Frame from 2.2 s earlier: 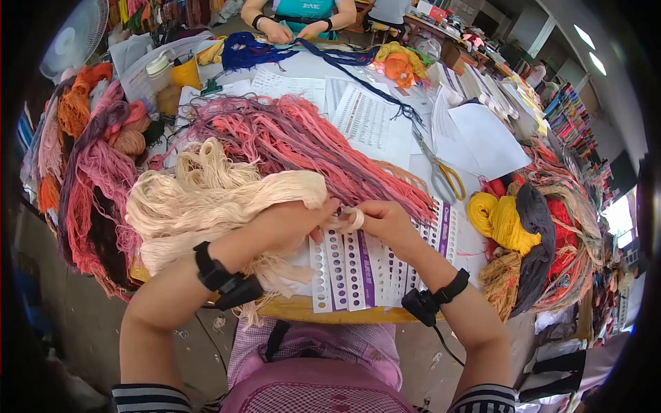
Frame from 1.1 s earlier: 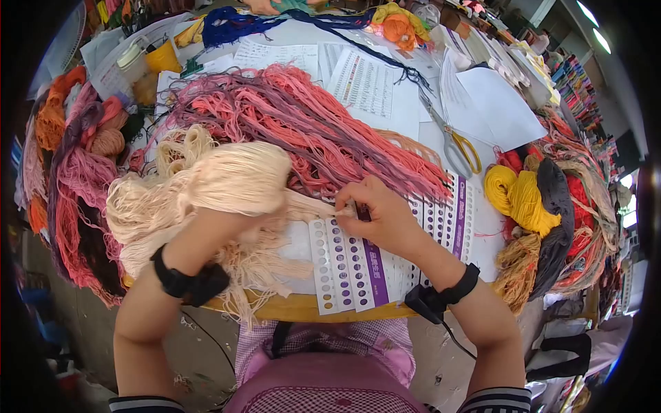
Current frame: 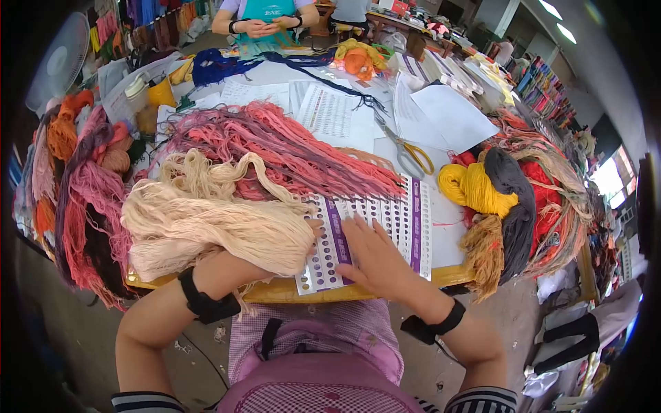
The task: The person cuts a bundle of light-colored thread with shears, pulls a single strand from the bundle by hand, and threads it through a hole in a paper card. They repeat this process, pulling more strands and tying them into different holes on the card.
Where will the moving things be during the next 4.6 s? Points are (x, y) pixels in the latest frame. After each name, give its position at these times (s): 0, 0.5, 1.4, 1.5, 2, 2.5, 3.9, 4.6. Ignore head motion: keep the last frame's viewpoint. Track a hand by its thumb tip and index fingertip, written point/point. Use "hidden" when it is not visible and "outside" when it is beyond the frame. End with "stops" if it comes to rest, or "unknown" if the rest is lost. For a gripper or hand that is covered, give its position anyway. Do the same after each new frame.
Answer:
cream thread bundle: (222, 227) (232, 228) (188, 201) (189, 200) (191, 195) (191, 197) (201, 196) (195, 196)
left hand: (303, 250)/(315, 229) (311, 253)/(331, 226) (265, 195)/(281, 191) (267, 201)/(278, 195) (277, 193)/(288, 187) (270, 175)/(281, 163) (255, 194)/(282, 181) (246, 175)/(277, 183)
right hand: (339, 264)/(346, 223) (348, 278)/(354, 235) (298, 217)/(291, 220) (299, 218)/(290, 222) (295, 210)/(287, 207) (306, 208)/(301, 204) (282, 204)/(276, 203) (297, 198)/(284, 196)

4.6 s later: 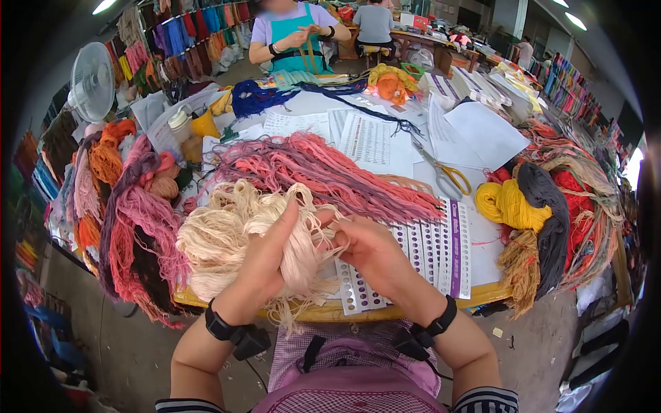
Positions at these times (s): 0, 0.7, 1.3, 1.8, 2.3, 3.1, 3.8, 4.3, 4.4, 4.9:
left hand: (298, 207)/(326, 213) (321, 234)/(324, 212) (320, 234)/(320, 216) (294, 221)/(316, 215) (302, 218)/(317, 217) (317, 237)/(314, 217) (311, 224)/(318, 220) (313, 222)/(318, 217) (312, 221)/(317, 217) (306, 216)/(314, 218)
right hand: (345, 227)/(333, 225) (335, 240)/(325, 228) (343, 234)/(335, 226) (333, 239)/(325, 235) (357, 224)/(338, 216) (337, 242)/(333, 234) (338, 236)/(328, 226) (343, 225)/(327, 222) (344, 222)/(329, 224) (343, 229)/(327, 231)

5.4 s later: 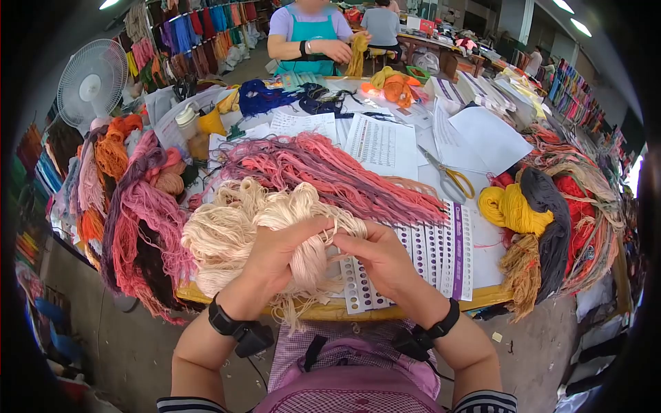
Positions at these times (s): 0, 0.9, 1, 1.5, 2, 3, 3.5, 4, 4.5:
cream thread bundle: (253, 219) (250, 225) (266, 243) (199, 229) (210, 246) (273, 228) (273, 225) (276, 223) (274, 215)
length of cream thread strands: hidden hidden (340, 215) (425, 180) (543, 229) (497, 251) (488, 257) (489, 253) (375, 225)
left hand: (323, 221)/(325, 214) (313, 213)/(317, 213) (245, 180)/(249, 197) (92, 173)/(94, 181) (75, 174)/(78, 170) (366, 217)/(372, 223) (375, 228)/(378, 236) (382, 227)/(383, 230) (357, 210)/(353, 220)
right hand: (342, 237)/(332, 230) (361, 225)/(344, 227) (394, 227)/(376, 237) (533, 168)/(534, 175) (631, 207)/(632, 213) (414, 225)/(410, 222) (382, 234)/(387, 232) stops

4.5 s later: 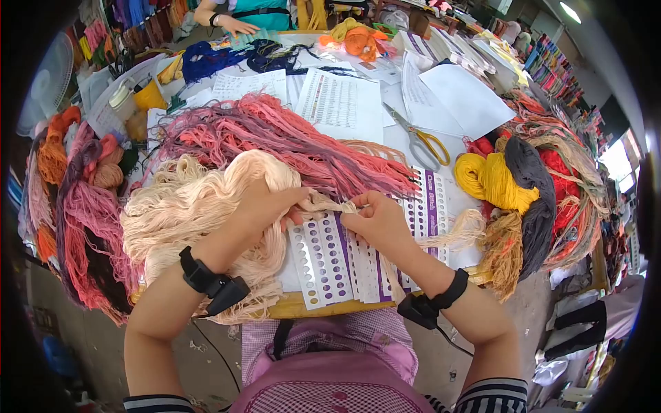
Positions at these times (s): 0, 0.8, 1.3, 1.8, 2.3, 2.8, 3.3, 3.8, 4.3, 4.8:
cream thread bundle: (207, 204) (224, 242) (193, 216) (221, 189) (220, 197) (228, 214) (208, 229) (211, 233) (218, 230) (217, 228)
length of cream thread strands: (330, 204) (297, 184) (268, 185) (328, 216) (338, 212) (288, 199) (290, 212) hidden hidden hidden
left hand: (306, 189)/(304, 200) (239, 162)/(248, 158) (167, 151)/(158, 146) (325, 208)/(317, 213) (316, 215)/(312, 211) (253, 181)/(252, 165) (182, 129)/(201, 148) (291, 216)/(332, 199) (323, 245)/(334, 244) (324, 241)/(330, 219)
right hand: (346, 219)/(353, 209) (350, 201)/(345, 204) (338, 209)/(342, 213) (336, 221)/(335, 211) (330, 221)/(331, 213) (333, 226)/(332, 210) (368, 301)/(363, 251) (353, 273)/(345, 259) (352, 258)/(344, 257) (343, 256)/(337, 251)

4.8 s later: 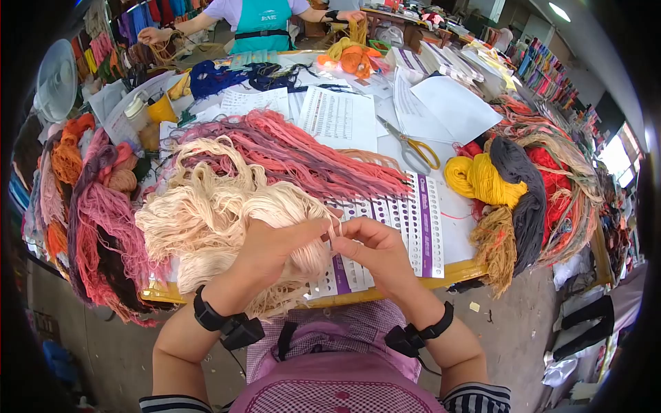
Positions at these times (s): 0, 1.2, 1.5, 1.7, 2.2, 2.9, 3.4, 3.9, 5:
right hand: (340, 239)/(335, 236) (342, 237)/(337, 233) (341, 238)/(338, 233) (342, 240)/(338, 234) (341, 239)/(335, 236) (342, 238)/(338, 237) (349, 225)/(343, 235) (341, 238)/(338, 232) (345, 232)/(339, 229)

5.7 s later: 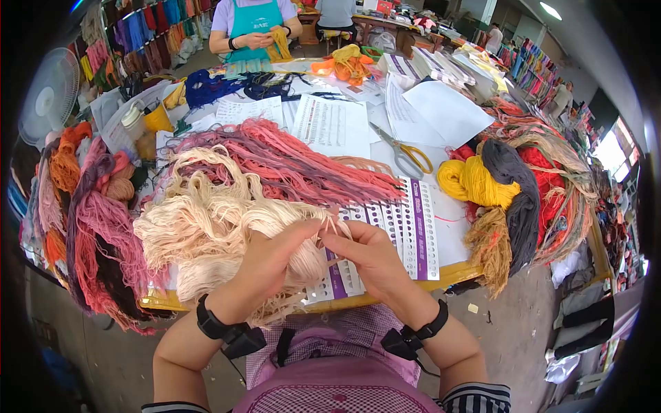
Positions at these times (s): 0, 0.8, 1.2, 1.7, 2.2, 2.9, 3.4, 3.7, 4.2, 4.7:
cream thread bundle: (229, 224) (232, 224) (250, 224) (233, 233) (231, 227) stops
left hand: (315, 224)/(324, 218) (320, 231)/(321, 216) (321, 231)/(309, 203) (302, 206)/(325, 210) (318, 226)/(323, 217) (321, 232)/(323, 218) (323, 235)/(321, 218) (322, 234)/(318, 222) (320, 222)/(330, 217) (319, 223)/(320, 215)
right hand: (331, 236)/(322, 232) (336, 242)/(331, 241) (339, 240)/(330, 239) (352, 227)/(353, 239) (339, 240)/(331, 237) (338, 238)/(339, 245) (337, 240)/(338, 246) (338, 239)/(339, 246) (334, 235)/(325, 234) (334, 241)/(327, 233)

